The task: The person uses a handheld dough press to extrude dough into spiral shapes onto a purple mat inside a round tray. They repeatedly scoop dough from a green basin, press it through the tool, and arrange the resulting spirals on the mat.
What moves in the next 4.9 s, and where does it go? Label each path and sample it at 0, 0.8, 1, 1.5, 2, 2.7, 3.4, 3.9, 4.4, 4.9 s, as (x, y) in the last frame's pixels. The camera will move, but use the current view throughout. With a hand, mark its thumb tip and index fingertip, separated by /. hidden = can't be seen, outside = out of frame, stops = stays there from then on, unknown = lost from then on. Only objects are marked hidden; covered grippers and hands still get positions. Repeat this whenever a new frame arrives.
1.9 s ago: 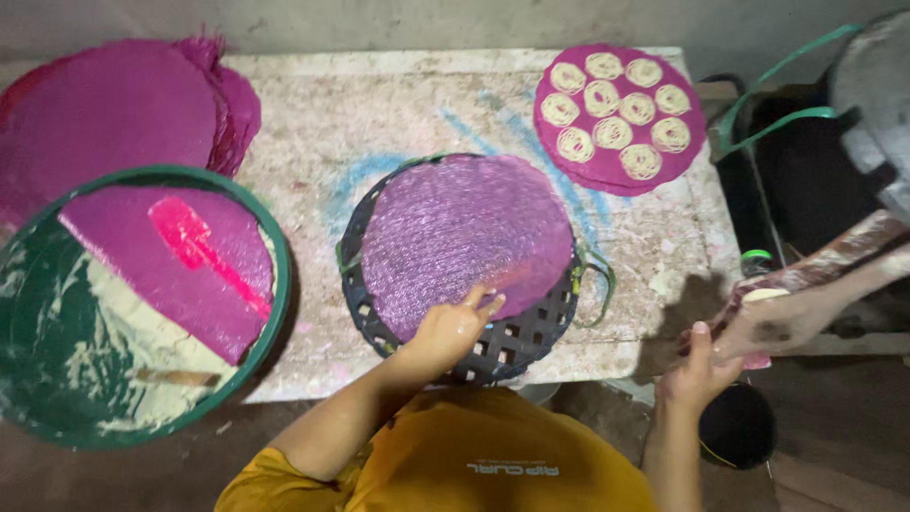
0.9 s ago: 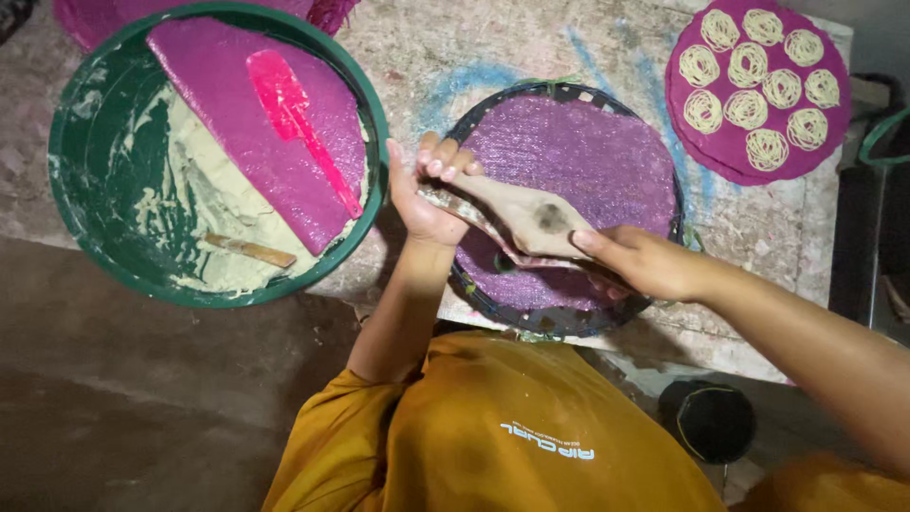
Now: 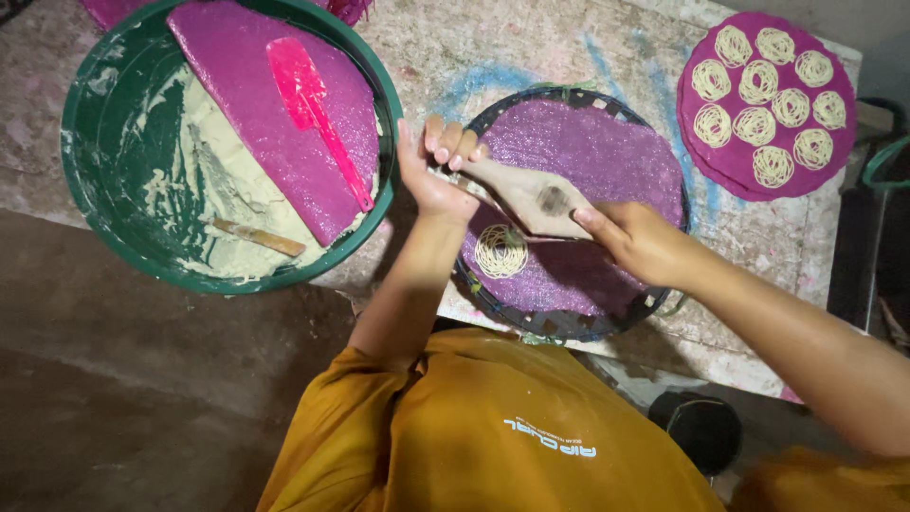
wooden dough press: (543, 205) (566, 180) (543, 186) (528, 153) (532, 134) (549, 110) (387, 322) (101, 220) (88, 125) (124, 126)
left hand: (397, 113)/(430, 146) (483, 224)/(482, 205) (443, 94)/(463, 103) (426, 79)/(438, 105) (431, 52)/(442, 81) (481, 178)/(460, 135) (398, 340)/(418, 325) (37, 246)/(86, 200) (126, 153)/(149, 156) (162, 139)/(149, 120)
right hand: (581, 214)/(594, 243) (604, 198)/(591, 235) (583, 189)/(583, 242) (561, 159)/(575, 182) (570, 143)/(584, 163) (578, 125)/(581, 156) (479, 345)/(489, 233) (346, 194)/(357, 165) (282, 229)/(275, 201) (268, 138)/(271, 127)

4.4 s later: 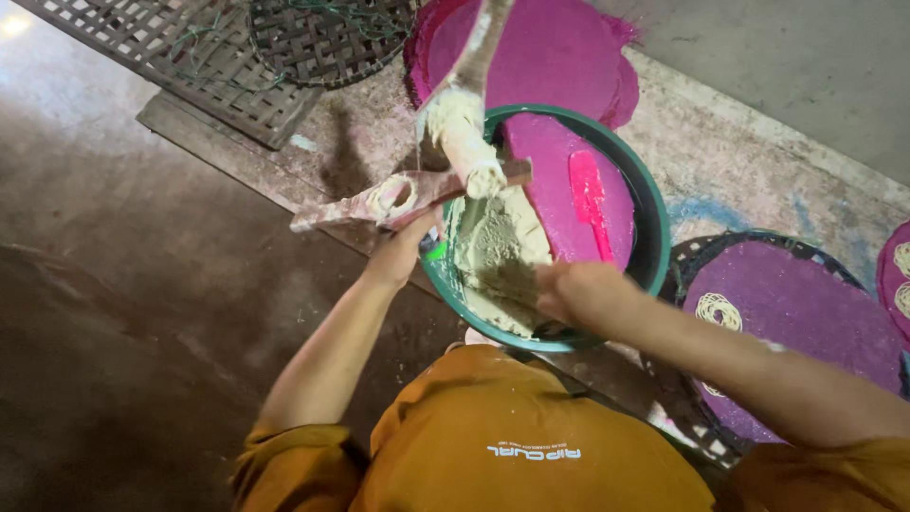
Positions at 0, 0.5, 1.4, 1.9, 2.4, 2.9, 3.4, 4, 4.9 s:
wooden dough press: (419, 185) (441, 191) (446, 183) (489, 225) (489, 223) (495, 215) (462, 157) (425, 117) (824, 402)
wooden-handled dough knife: hidden hidden (537, 278) (514, 256) (515, 244) (522, 239) (501, 220) (509, 248) (508, 287)
left hand: (437, 212)/(445, 216) (466, 208)/(460, 191) (467, 195)/(445, 155) (520, 265)/(525, 222) (496, 255)/(504, 211) (504, 225)/(509, 178) (470, 166)/(442, 108) (452, 145)/(448, 126) (789, 425)/(792, 379)
right hand: (538, 303)/(536, 278) (545, 227)/(544, 218) (581, 285)/(592, 282) (554, 261)/(542, 246) (546, 264)/(528, 245) (559, 264)/(543, 238) (536, 268)/(529, 229) (544, 282)/(530, 254) (900, 464)/outside

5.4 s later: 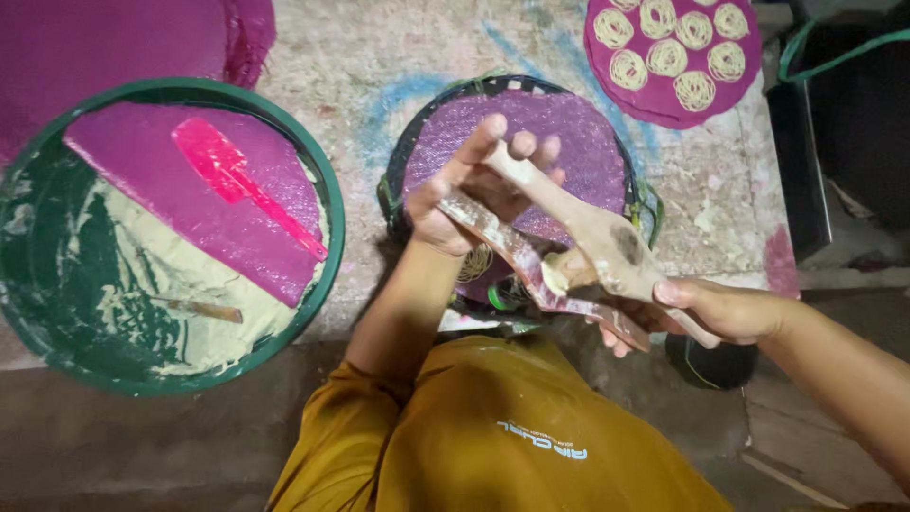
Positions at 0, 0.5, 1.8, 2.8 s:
wooden dough press: (590, 253) (560, 234) (587, 201) (536, 172)
left hand: (436, 188)/(491, 118) (446, 153)/(462, 154) (509, 222)/(506, 190) (415, 103)/(436, 117)
right hand: (665, 285)/(599, 320) (612, 266)/(601, 306) (625, 234)/(615, 259) (578, 188)/(595, 234)

